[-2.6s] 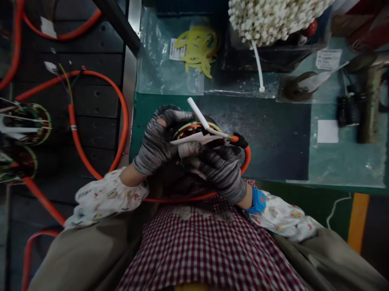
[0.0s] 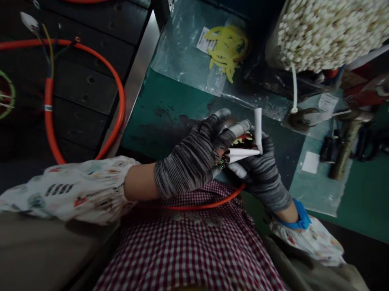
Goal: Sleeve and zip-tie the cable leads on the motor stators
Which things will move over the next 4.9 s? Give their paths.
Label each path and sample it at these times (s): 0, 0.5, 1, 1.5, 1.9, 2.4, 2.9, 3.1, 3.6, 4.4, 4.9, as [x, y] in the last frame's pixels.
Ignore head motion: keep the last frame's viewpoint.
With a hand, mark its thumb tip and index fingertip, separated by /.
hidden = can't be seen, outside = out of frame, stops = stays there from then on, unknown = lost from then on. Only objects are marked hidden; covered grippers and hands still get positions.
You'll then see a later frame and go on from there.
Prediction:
motor stator with white sleeves and orange cable: [238, 145] [213, 130] [214, 126] [213, 128] [213, 126] [212, 127] [213, 125] [213, 126] [215, 125] [214, 125] [209, 126]
white zip tie: [295, 89] [295, 89] [295, 89] [256, 159] [216, 142] [220, 143] [221, 148] [219, 150] [219, 143] [219, 141] [218, 137]
left hand: [221, 162]/[249, 132] [209, 144]/[225, 92] [206, 152]/[224, 142] [211, 151]/[213, 142] [213, 153]/[213, 143] [213, 149]/[218, 144] [213, 150]/[220, 142] [213, 151]/[218, 142] [216, 151]/[217, 143] [217, 152]/[216, 143] [216, 150]/[220, 141]
right hand: [226, 163]/[225, 148] [222, 141]/[213, 137] [277, 113]/[292, 97] [295, 168]/[300, 172] [221, 171]/[216, 163] [219, 126]/[215, 128] [219, 137]/[219, 135] [221, 139]/[220, 136] [222, 149]/[221, 148] [220, 153]/[216, 152] [207, 128]/[203, 129]

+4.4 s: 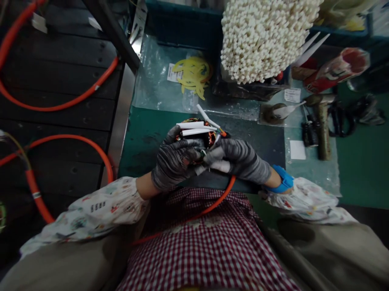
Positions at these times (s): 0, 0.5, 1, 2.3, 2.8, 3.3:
white zip tie: [203, 154] [201, 151] [208, 150] [209, 131] stops
white zip tie: hidden hidden hidden [285, 77] [223, 165] [201, 169]
left hand: [206, 163]/[203, 155] [205, 161]/[206, 152] [175, 160]/[185, 158] [197, 154]/[190, 154] [198, 159]/[195, 153] [198, 159]/[193, 152]
right hand: [206, 164]/[203, 164] [190, 145]/[188, 146] [192, 137]/[185, 127] [300, 75]/[299, 77] [240, 166]/[240, 148] [208, 188]/[198, 183]

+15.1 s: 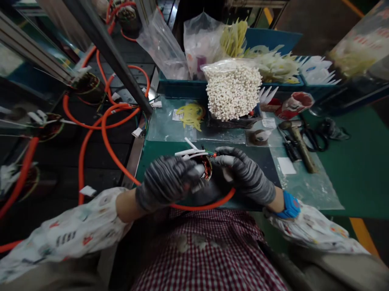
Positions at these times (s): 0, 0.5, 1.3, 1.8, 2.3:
right hand: [223, 168]/[212, 160] [227, 165]/[222, 156] [224, 201]/[212, 191] [229, 174]/[233, 169] [223, 166]/[222, 163]

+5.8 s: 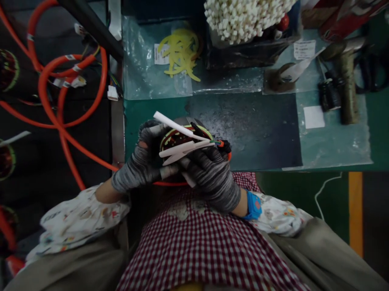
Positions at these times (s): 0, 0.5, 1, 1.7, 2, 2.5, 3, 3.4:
second motor stator with white sleeves and orange cable: [185, 145] [184, 144] [185, 145] [186, 145] [200, 152] [199, 153] [205, 152] [216, 143]
right hand: [180, 167]/[174, 163] [177, 166]/[173, 159] [183, 164]/[170, 159] [196, 166]/[183, 162] [199, 157]/[210, 121] [203, 162]/[208, 131] [206, 164]/[210, 133] [217, 160]/[208, 140]

